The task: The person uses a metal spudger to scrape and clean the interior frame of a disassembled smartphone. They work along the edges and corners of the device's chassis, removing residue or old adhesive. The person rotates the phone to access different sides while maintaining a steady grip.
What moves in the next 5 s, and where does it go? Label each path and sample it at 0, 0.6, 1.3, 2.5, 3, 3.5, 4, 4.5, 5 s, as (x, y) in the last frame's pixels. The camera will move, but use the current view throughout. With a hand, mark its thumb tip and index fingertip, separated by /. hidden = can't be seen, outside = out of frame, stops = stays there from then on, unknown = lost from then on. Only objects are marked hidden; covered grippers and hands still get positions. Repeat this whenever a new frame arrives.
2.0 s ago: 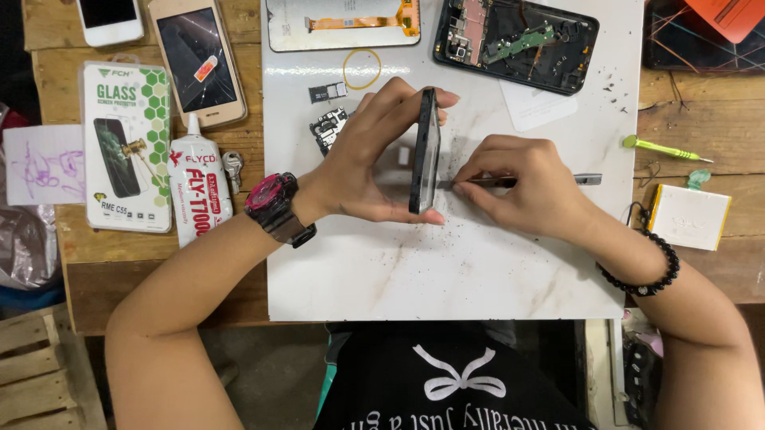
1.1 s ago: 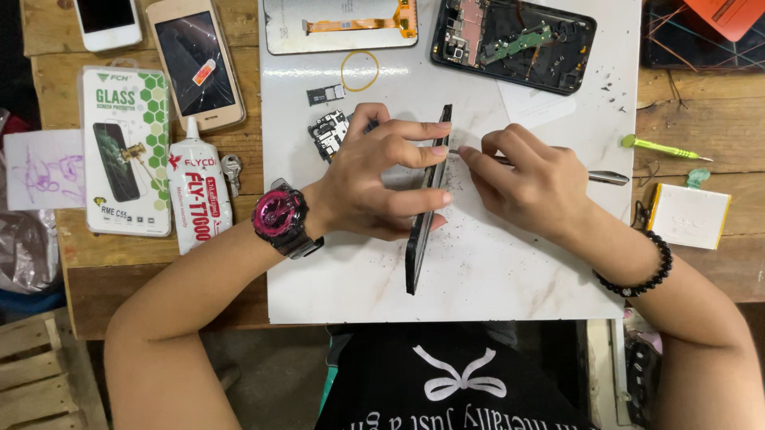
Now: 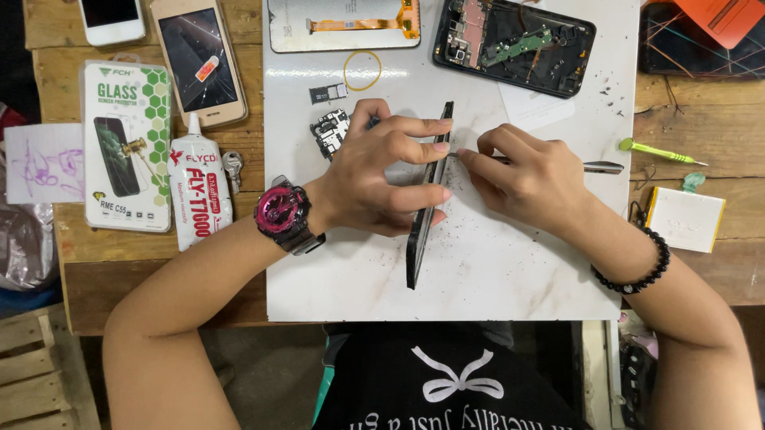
black smartphone chassis: (428, 198) (428, 198) (428, 199) (429, 195) (421, 180) (428, 183) (432, 182) stops
metal spudger: (535, 161) (534, 159) (530, 159) (533, 153) (533, 144) (529, 148) (529, 161) (520, 177) (524, 156)
left hand: (446, 215)/(442, 200) (446, 215)/(443, 204) (444, 217)/(444, 203) (447, 212)/(441, 194) (437, 200)/(428, 189) (440, 193)/(438, 201) (439, 187)/(440, 209) (437, 188)/(439, 208) (442, 192)/(453, 215)
right hand: (473, 165)/(463, 160) (472, 164)/(466, 158) (472, 164)/(466, 155) (473, 161)/(468, 154) (478, 148)/(469, 137) (470, 151)/(453, 136) (470, 159)/(461, 145) (463, 177)/(456, 166) (467, 156)/(460, 147)

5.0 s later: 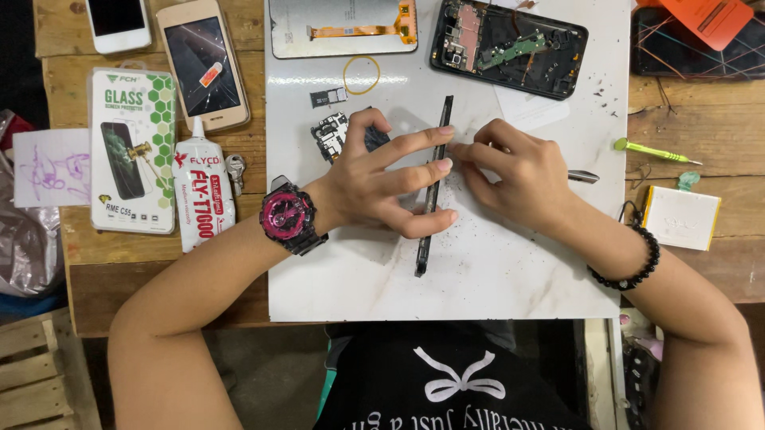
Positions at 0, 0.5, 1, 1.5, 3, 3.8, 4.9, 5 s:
metal spudger: (522, 164) (524, 160) (527, 173) (517, 179) (521, 157) (518, 170) stops
left hand: (442, 199)/(453, 222) (420, 293)/(430, 204) (425, 293)/(454, 185) (424, 291)/(443, 179) (419, 285)/(451, 160) stops
right hand: (466, 164)/(459, 155) (469, 165)/(459, 151) (465, 166)/(463, 154) (461, 180)/(460, 171) (461, 163)/(454, 155) (460, 178)/(459, 169) stops

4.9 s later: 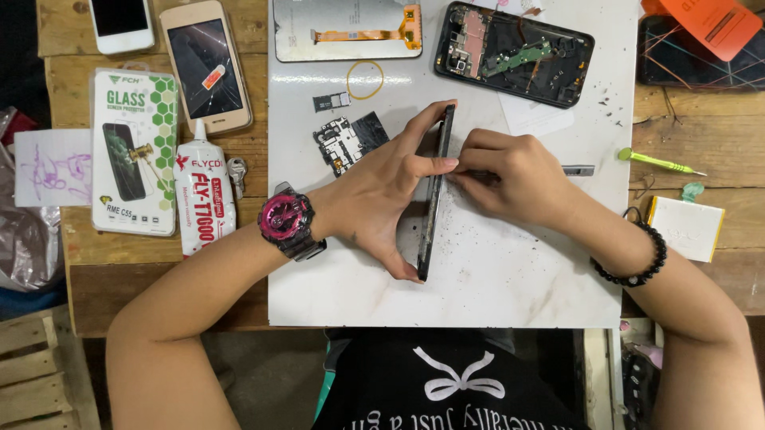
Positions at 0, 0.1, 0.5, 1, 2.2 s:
metal spudger: (518, 172) (517, 172) (518, 173) (517, 172) (509, 190)
right hand: (458, 179)/(459, 171) (458, 176)/(459, 168) (459, 179)/(460, 170) (458, 179)/(457, 169) (455, 207)/(451, 202)

